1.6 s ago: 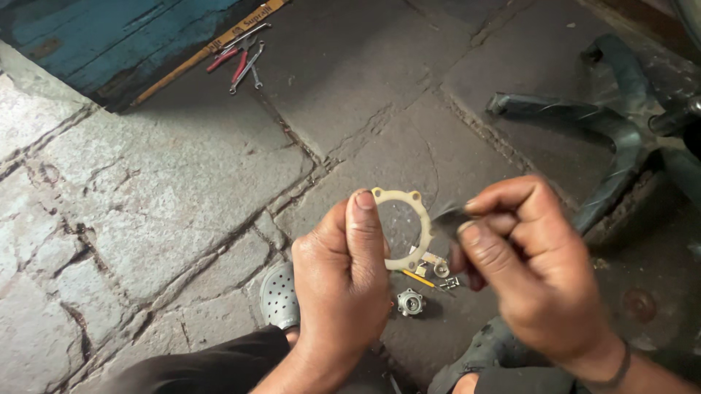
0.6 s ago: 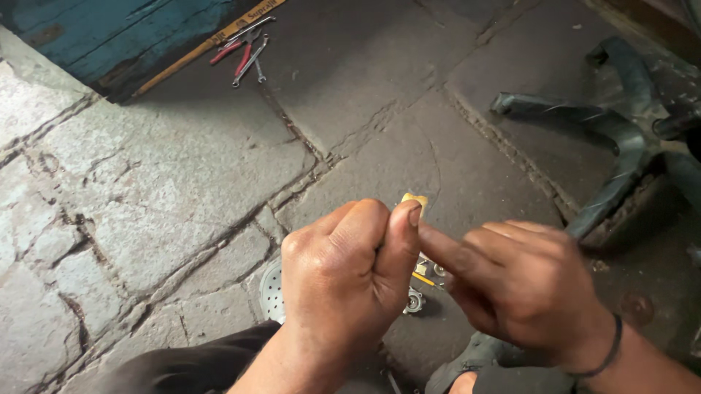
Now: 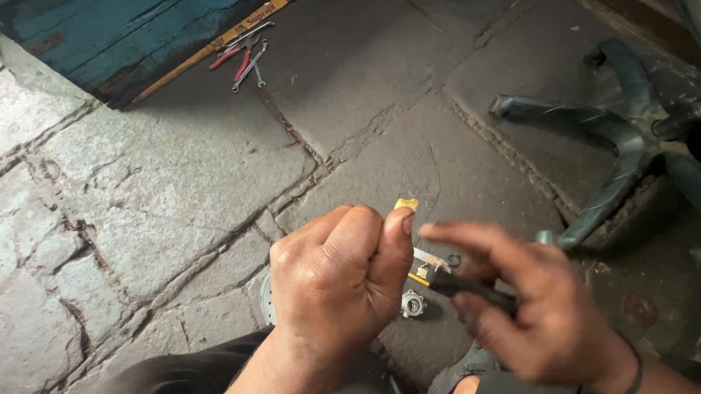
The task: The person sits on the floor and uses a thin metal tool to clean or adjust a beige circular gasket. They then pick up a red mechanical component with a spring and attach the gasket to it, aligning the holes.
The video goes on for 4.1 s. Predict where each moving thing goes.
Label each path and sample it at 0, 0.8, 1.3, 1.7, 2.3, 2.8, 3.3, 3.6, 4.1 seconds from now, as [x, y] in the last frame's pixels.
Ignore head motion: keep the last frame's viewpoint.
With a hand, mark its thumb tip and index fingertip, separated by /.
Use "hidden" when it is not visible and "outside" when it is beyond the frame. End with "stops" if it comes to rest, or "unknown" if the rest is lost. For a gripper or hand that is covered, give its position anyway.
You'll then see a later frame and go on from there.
beige ring gasket: [406, 208] [407, 226] [395, 220] [403, 254] [416, 273] stops
dark folded sandpaper piece: [466, 289] [475, 256] [479, 240] [443, 256] [438, 279] [432, 273] [435, 248] [430, 255] [425, 272]
left hand: [405, 211]/[369, 257] [399, 204]/[380, 251] [382, 199]/[391, 218] [390, 214]/[402, 233] [408, 221]/[413, 263] [409, 222]/[408, 262] [408, 219]/[413, 254] [409, 218]/[412, 257] [411, 219]/[408, 256]
right hand: [460, 299]/[433, 230] [443, 288]/[406, 227] [490, 234]/[465, 210] [452, 273]/[438, 250] [433, 287]/[431, 279] [434, 277]/[431, 269] [443, 252]/[441, 242] [437, 261]/[435, 247] [426, 277]/[427, 265]

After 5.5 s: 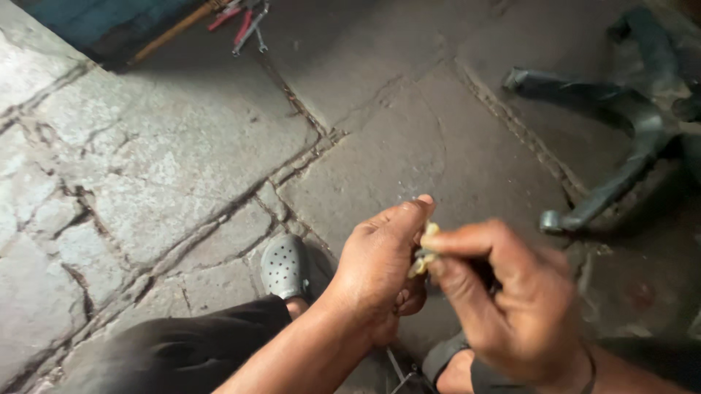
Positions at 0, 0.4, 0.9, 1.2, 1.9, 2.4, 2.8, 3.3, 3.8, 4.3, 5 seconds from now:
beige ring gasket: [423, 251] [425, 244] [417, 240] [420, 229] [413, 168] [418, 169] [416, 161] [426, 156] [420, 163] [420, 195] [423, 193]
dark folded sandpaper piece: [432, 256] [439, 237] [429, 247] [440, 208] [439, 152] [447, 153] [488, 165] [486, 187] [484, 212] [451, 160] [445, 180]
left hand: [422, 198]/[424, 232] [417, 197]/[425, 231] [413, 184]/[414, 224] [414, 181]/[413, 223] [418, 141]/[414, 166] [419, 129]/[417, 166] [413, 113]/[409, 156] [423, 107]/[416, 156] [430, 108]/[416, 160] [446, 117]/[456, 160] [456, 117]/[459, 167]
right hand: [436, 256]/[439, 241] [443, 237]/[448, 224] [432, 249]/[435, 235] [439, 222]/[447, 209] [437, 158]/[440, 140] [443, 157]/[444, 146] [474, 172]/[481, 124] [440, 243]/[419, 158] [470, 229]/[462, 176] [457, 170]/[451, 153] [450, 189]/[459, 178]

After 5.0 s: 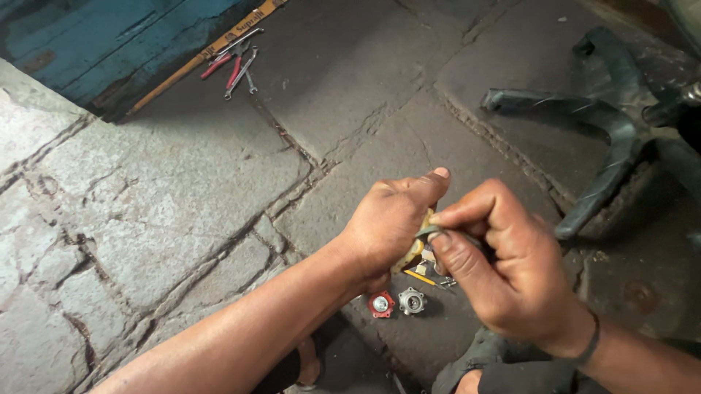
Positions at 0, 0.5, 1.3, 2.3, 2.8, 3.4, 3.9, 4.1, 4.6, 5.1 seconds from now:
beige ring gasket: [417, 241] [421, 243] [419, 242] [424, 242] [415, 250] [399, 245] [404, 215] [393, 220] [414, 235] [428, 251]
dark folded sandpaper piece: [436, 231] [444, 208] [436, 224] [496, 166] [457, 269] [485, 274] [486, 243] [453, 223] [447, 199] [430, 209]
left hand: [442, 167]/[449, 214] [445, 169]/[452, 216] [447, 168]/[448, 213] [449, 169]/[436, 222] [446, 166]/[430, 220] [438, 162]/[407, 220] [400, 151]/[408, 198] [400, 168]/[420, 198] [390, 165]/[461, 213] [382, 158]/[469, 232]
right hand: [442, 239]/[450, 229] [451, 215]/[455, 204] [443, 231]/[450, 221] [499, 172]/[508, 156] [458, 278]/[432, 215] [489, 299]/[445, 282] [490, 235]/[458, 224] [453, 238]/[444, 210] [456, 207]/[447, 187] [442, 214]/[438, 199]

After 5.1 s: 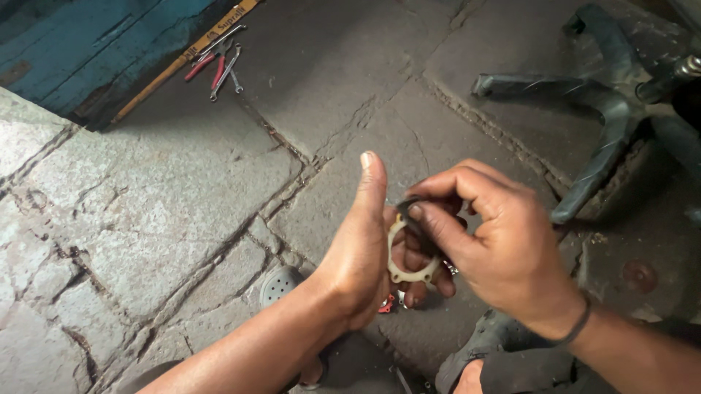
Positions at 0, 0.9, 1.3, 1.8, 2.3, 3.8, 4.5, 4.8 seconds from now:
beige ring gasket: [413, 250] [402, 236] [410, 242] [391, 216] [403, 230] [365, 201] [389, 215] [365, 195]
dark folded sandpaper piece: [412, 207] [493, 180] [455, 204] [454, 199] [452, 194] [412, 279] [403, 291] [400, 296]
left hand: [360, 158]/[454, 228] [338, 143]/[449, 209] [388, 163]/[423, 235] [365, 152]/[381, 206] [384, 167]/[391, 219] [327, 140]/[337, 195] [372, 156]/[372, 219] [332, 138]/[345, 203]
right hand: [424, 212]/[419, 196] [515, 151]/[499, 145] [422, 221]/[422, 216] [434, 209]/[430, 226] [416, 199]/[418, 217] [373, 294]/[371, 291] [408, 203]/[406, 218] [366, 305]/[365, 314]

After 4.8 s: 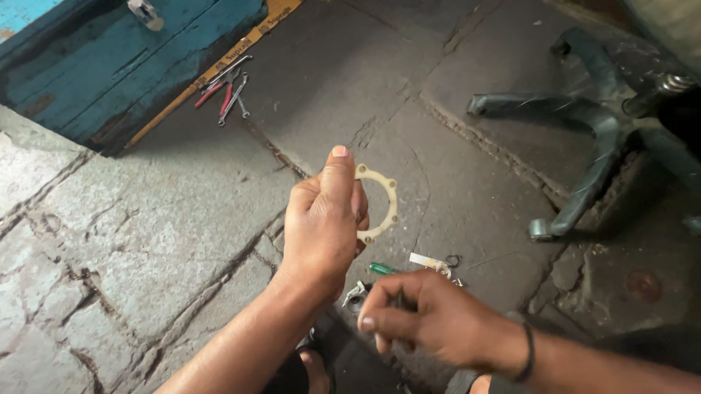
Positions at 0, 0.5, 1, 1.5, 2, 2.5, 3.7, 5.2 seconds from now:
beige ring gasket: [368, 204] [379, 202] [391, 201] [383, 198] [375, 195] [373, 218] [486, 273] [449, 275]
dark folded sandpaper piece: [403, 302] [436, 209] hidden hidden hidden hidden [537, 256] hidden
left hand: [336, 150]/[349, 212] [394, 166]/[387, 218] [377, 165]/[372, 213] [420, 182]/[398, 221] [358, 148]/[362, 210] [373, 189]/[364, 212] [353, 274]/[334, 274] [399, 303]/[393, 299]
right hand: [370, 312]/[369, 321] [397, 204]/[426, 207] [398, 221]/[398, 233] [403, 203]/[422, 215] [414, 216]/[415, 232] [446, 240]/[451, 229] [491, 272]/[487, 259] [458, 274]/[458, 267]

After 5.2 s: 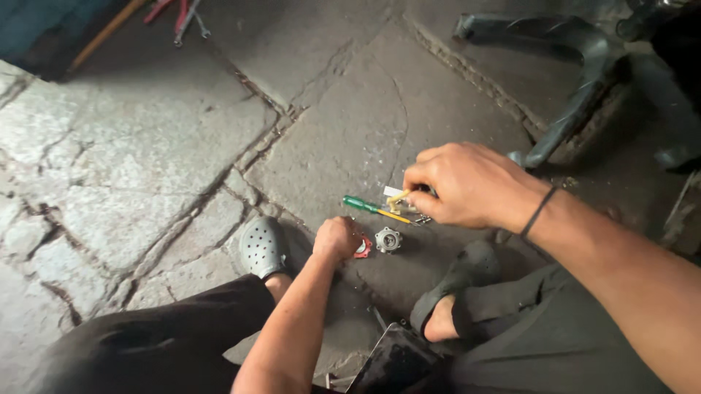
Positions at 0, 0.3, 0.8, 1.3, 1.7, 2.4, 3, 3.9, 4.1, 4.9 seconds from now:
beige ring gasket: [403, 199] [404, 199] [397, 193] [398, 199] [399, 202] [398, 198] [421, 153] [418, 151] [426, 148] [399, 162]
dark folded sandpaper piece: hidden [426, 188] hidden hidden hidden hidden hidden hidden [488, 165] hidden
red diaphragm with spring: [361, 246] [361, 246] [361, 246] [357, 241] [357, 239] [361, 236] [380, 179] [388, 112] [390, 113] [370, 138]
grey metal pump cover: hidden [343, 227] [329, 221] [332, 227] [332, 227] [332, 227] hidden hidden hidden hidden
left hand: [360, 233]/[355, 230] [351, 245]/[346, 236] [361, 237]/[339, 225] [363, 239]/[347, 253] [373, 238]/[343, 249] [380, 239]/[355, 237] [375, 192]/[394, 174] [346, 96]/[412, 110] [355, 101]/[419, 114] [338, 135]/[398, 134]
right hand: [412, 198]/[412, 192] [415, 200]/[416, 192] [412, 194]/[411, 187] [411, 199]/[407, 193] [412, 201]/[409, 197] [410, 200]/[406, 192] [433, 139]/[423, 132] [436, 125]/[426, 130] [453, 113]/[440, 124] [432, 142]/[417, 140]

